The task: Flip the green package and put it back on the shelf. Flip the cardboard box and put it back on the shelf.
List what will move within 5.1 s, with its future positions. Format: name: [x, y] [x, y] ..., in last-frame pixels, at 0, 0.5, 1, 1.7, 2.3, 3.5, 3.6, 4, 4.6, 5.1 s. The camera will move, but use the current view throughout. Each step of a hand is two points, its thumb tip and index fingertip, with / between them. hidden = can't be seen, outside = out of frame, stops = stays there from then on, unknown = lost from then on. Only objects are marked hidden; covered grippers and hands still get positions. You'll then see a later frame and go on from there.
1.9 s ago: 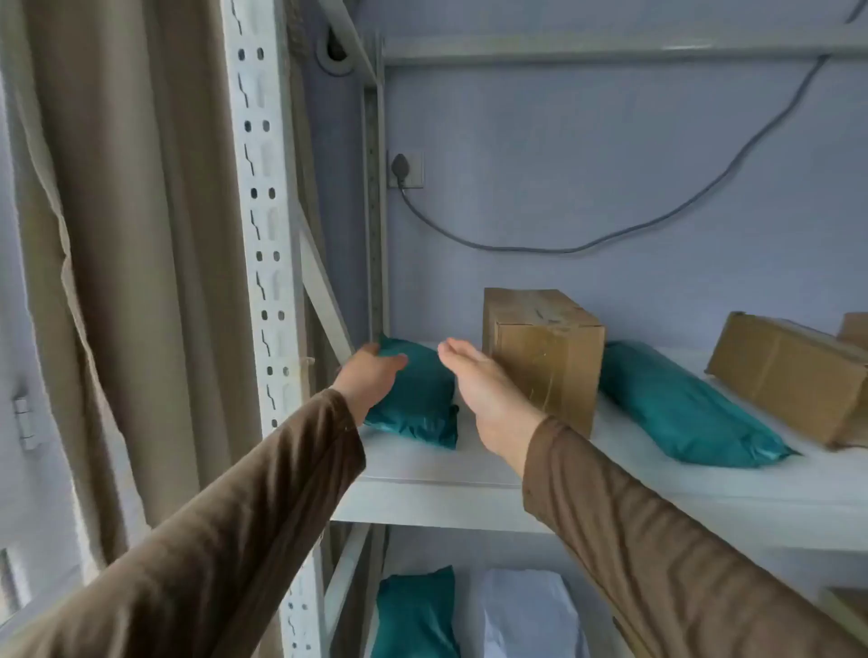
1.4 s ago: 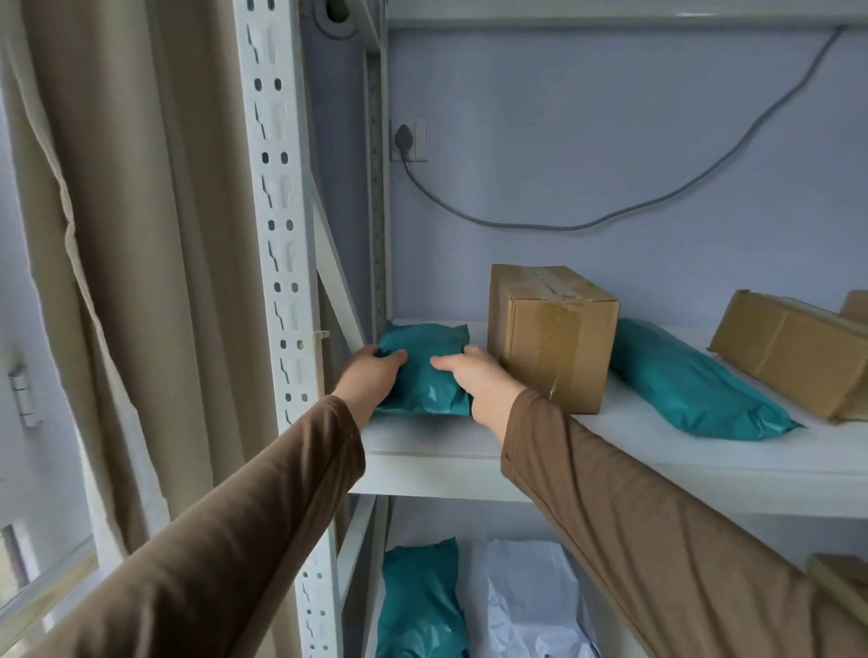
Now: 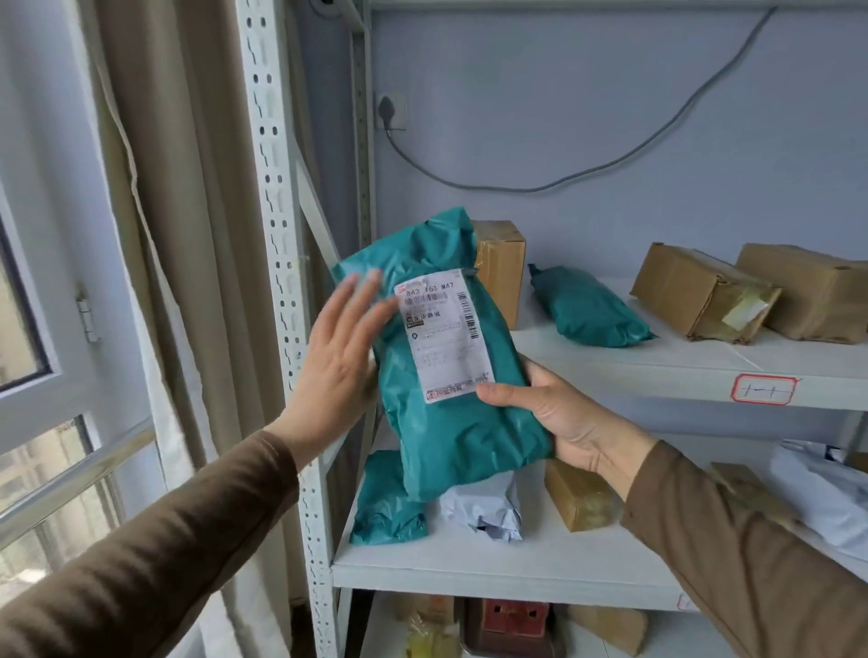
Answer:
small green mailer bag: [441, 355] [391, 302] [391, 295] stops
large cardboard box with 09 sticker: [498, 269] [498, 269] [498, 269] [482, 273] [524, 237] [708, 408] [701, 406] [720, 475] [626, 419] [640, 362]
left hand: [387, 353]/[388, 291] [384, 334]/[361, 308] [384, 300]/[367, 293] [451, 224]/[439, 244] [488, 265]/[481, 242] [623, 510]/[605, 403] [615, 504]/[613, 416] [615, 482]/[634, 437] [543, 454]/[570, 455] [551, 407]/[590, 390]
right hand: [477, 397]/[469, 361] [405, 312]/[409, 307] [412, 309]/[417, 294] [514, 225]/[519, 237] [564, 266]/[565, 254] [767, 485]/[738, 456] [784, 485]/[725, 460] [850, 502]/[786, 488] [733, 449]/[721, 388] [775, 428]/[709, 426]

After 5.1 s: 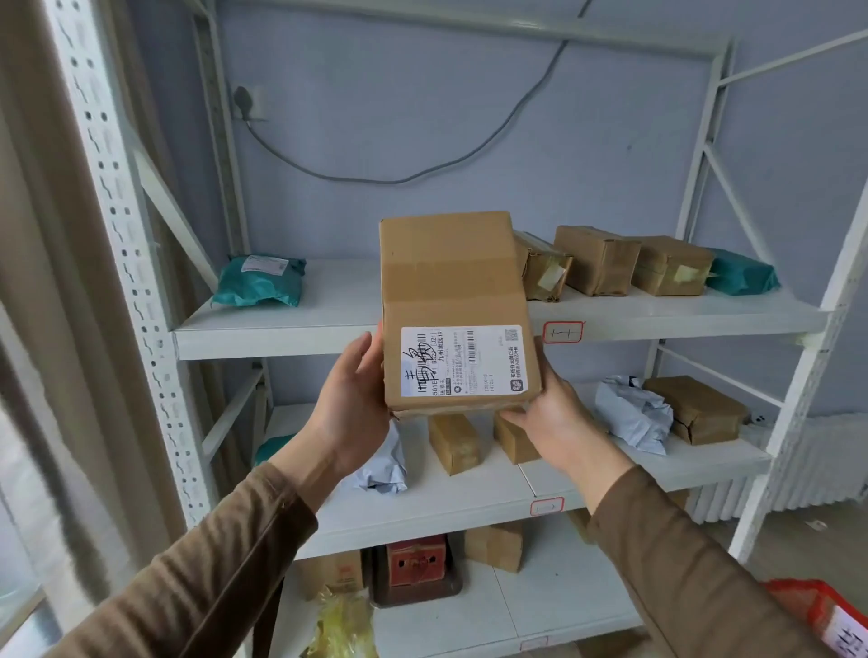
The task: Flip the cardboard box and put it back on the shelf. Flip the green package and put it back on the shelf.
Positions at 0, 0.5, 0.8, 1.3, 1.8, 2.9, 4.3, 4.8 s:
large cardboard box with 09 sticker: [457, 312] [385, 252] [351, 256] [354, 268] [346, 266] stops
long green mailer bag: [425, 267] [425, 267] [425, 267] [425, 267] [425, 267] [521, 280] [570, 321] [477, 272]
left hand: [379, 347]/[412, 332] [350, 288]/[354, 275] [324, 244]/[315, 253] [327, 229]/[328, 254] [399, 221]/[389, 189] [509, 273]/[521, 281] [584, 375]/[546, 353] [477, 285]/[465, 284]
right hand: [530, 343]/[495, 348] [462, 265]/[432, 273] [404, 242]/[389, 261] [381, 252]/[376, 262] [443, 242]/[452, 230] [583, 325]/[577, 289] [611, 336]/[594, 326] [513, 299]/[508, 291]

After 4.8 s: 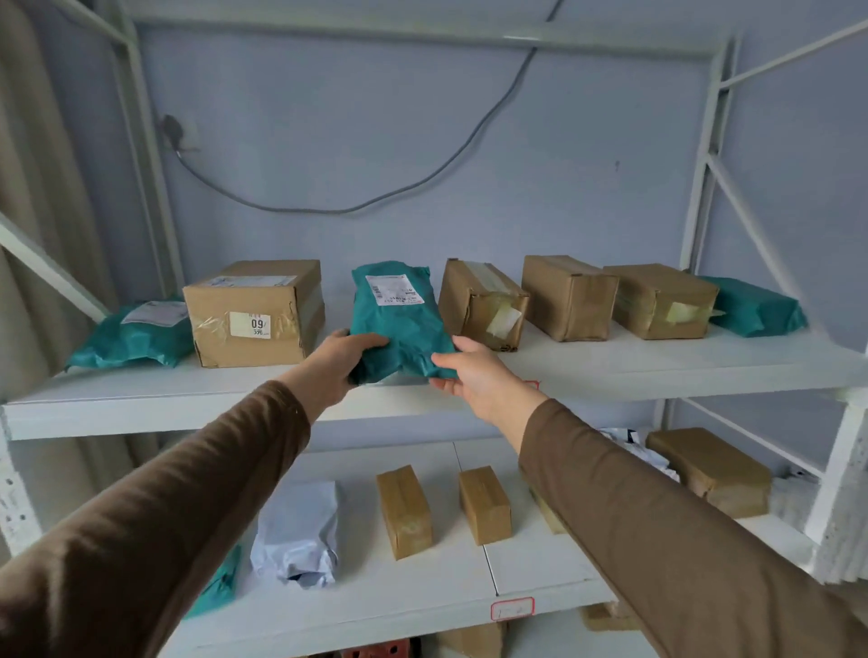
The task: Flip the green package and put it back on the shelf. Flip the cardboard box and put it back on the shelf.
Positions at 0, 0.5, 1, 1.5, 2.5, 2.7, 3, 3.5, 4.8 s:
worn taped cardboard box: [483, 303] [483, 303] [483, 306] [520, 301] [628, 460] [607, 448] [617, 443] [575, 447] [489, 310]
left hand: [388, 340]/[380, 337] [385, 312]/[358, 289] [476, 277]/[480, 294] [499, 319]/[493, 301] [740, 529]/[647, 494] [718, 560]/[605, 459] [694, 566]/[589, 456] [546, 458]/[575, 455] [491, 284]/[502, 304]
right hand: [431, 359]/[432, 346] [452, 324]/[443, 313] [511, 286]/[513, 303] [561, 304]/[559, 316] [745, 597]/[762, 457] [726, 607]/[738, 477] [716, 565]/[730, 496] [771, 512]/[702, 453] [518, 293]/[511, 308]

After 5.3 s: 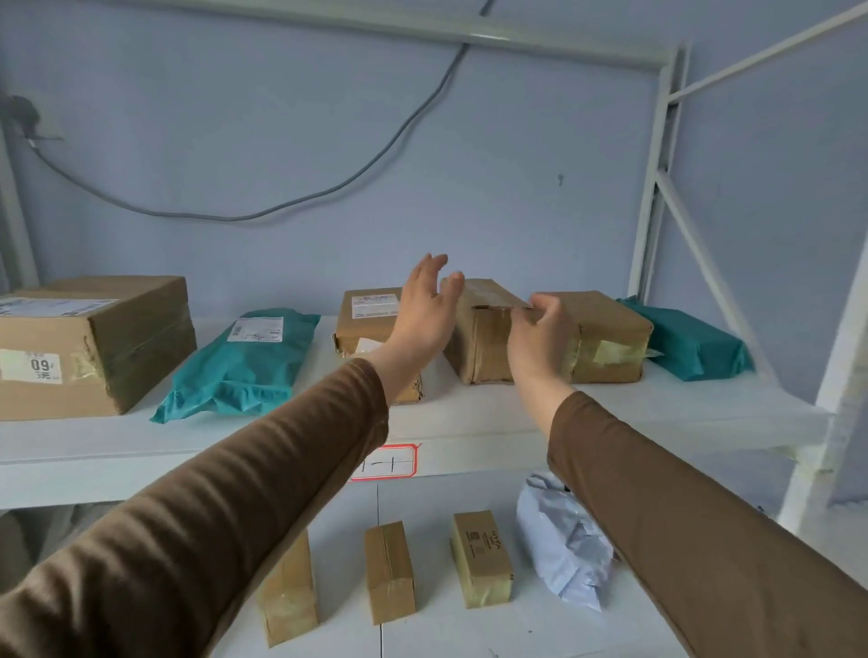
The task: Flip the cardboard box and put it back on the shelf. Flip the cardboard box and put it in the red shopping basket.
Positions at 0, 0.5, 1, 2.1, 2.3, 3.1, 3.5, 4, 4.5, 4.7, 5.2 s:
creased cardboard box with label: [484, 330] [498, 319] [633, 406] [709, 498] [699, 490] [704, 532] [636, 377] [508, 340] [496, 342] stops
left hand: [455, 272]/[442, 256] [479, 305]/[480, 309] [659, 494]/[535, 433] [616, 513]/[695, 499] [595, 516]/[708, 509] [631, 489]/[651, 487] [640, 442]/[591, 401] [516, 316]/[484, 329] [518, 303]/[490, 275] [586, 295]/[564, 266] [599, 317]/[583, 323]
right hand: [519, 308]/[529, 298] [530, 311]/[522, 323] [743, 490]/[713, 484] outside/[815, 572] outside/[802, 606] outside/[756, 559] [717, 411]/[685, 411] [553, 324]/[530, 336] [575, 313]/[578, 298] [631, 306]/[633, 290] [653, 316]/[641, 327]

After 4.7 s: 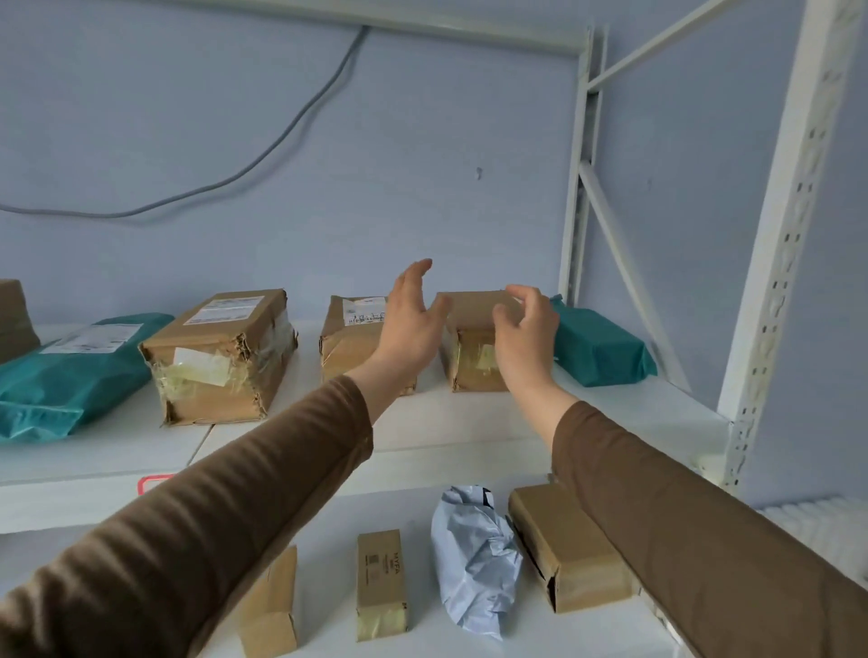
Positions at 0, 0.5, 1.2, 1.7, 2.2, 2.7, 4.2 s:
cardboard box with yellowish tape and handwriting: [477, 339] [498, 341] [696, 454] [806, 591] [723, 588] [743, 517] [772, 603]
left hand: [443, 294]/[426, 262] [472, 319]/[466, 325] [754, 527]/[594, 428] outside/[709, 599] outside [771, 571]/[630, 487] [679, 578]/[713, 580]
right hand: [500, 306]/[506, 288] [532, 317]/[528, 329] [782, 482]/[711, 467] outside outside/[838, 514] [758, 657]/[838, 479] outside/[828, 615]

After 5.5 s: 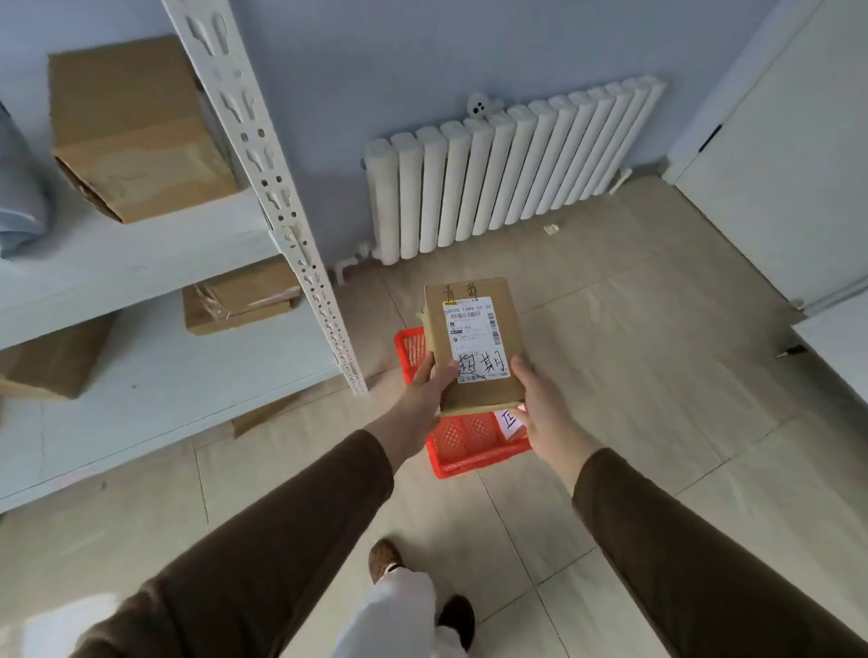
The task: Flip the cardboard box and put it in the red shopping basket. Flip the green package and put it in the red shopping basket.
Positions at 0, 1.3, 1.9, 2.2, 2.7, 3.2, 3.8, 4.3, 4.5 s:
cardboard box with yellowish tape and handwriting: [473, 345] [451, 379] [450, 383] [458, 377] [458, 377] hidden hidden hidden hidden
left hand: [460, 365]/[450, 354] [439, 399]/[439, 400] [437, 402]/[442, 403] [437, 374]/[446, 375] [364, 218]/[369, 207] unknown
right hand: [514, 360]/[504, 362] [459, 391]/[460, 388] [460, 392]/[464, 385] [460, 368]/[455, 368] [399, 185]/[386, 194] unknown

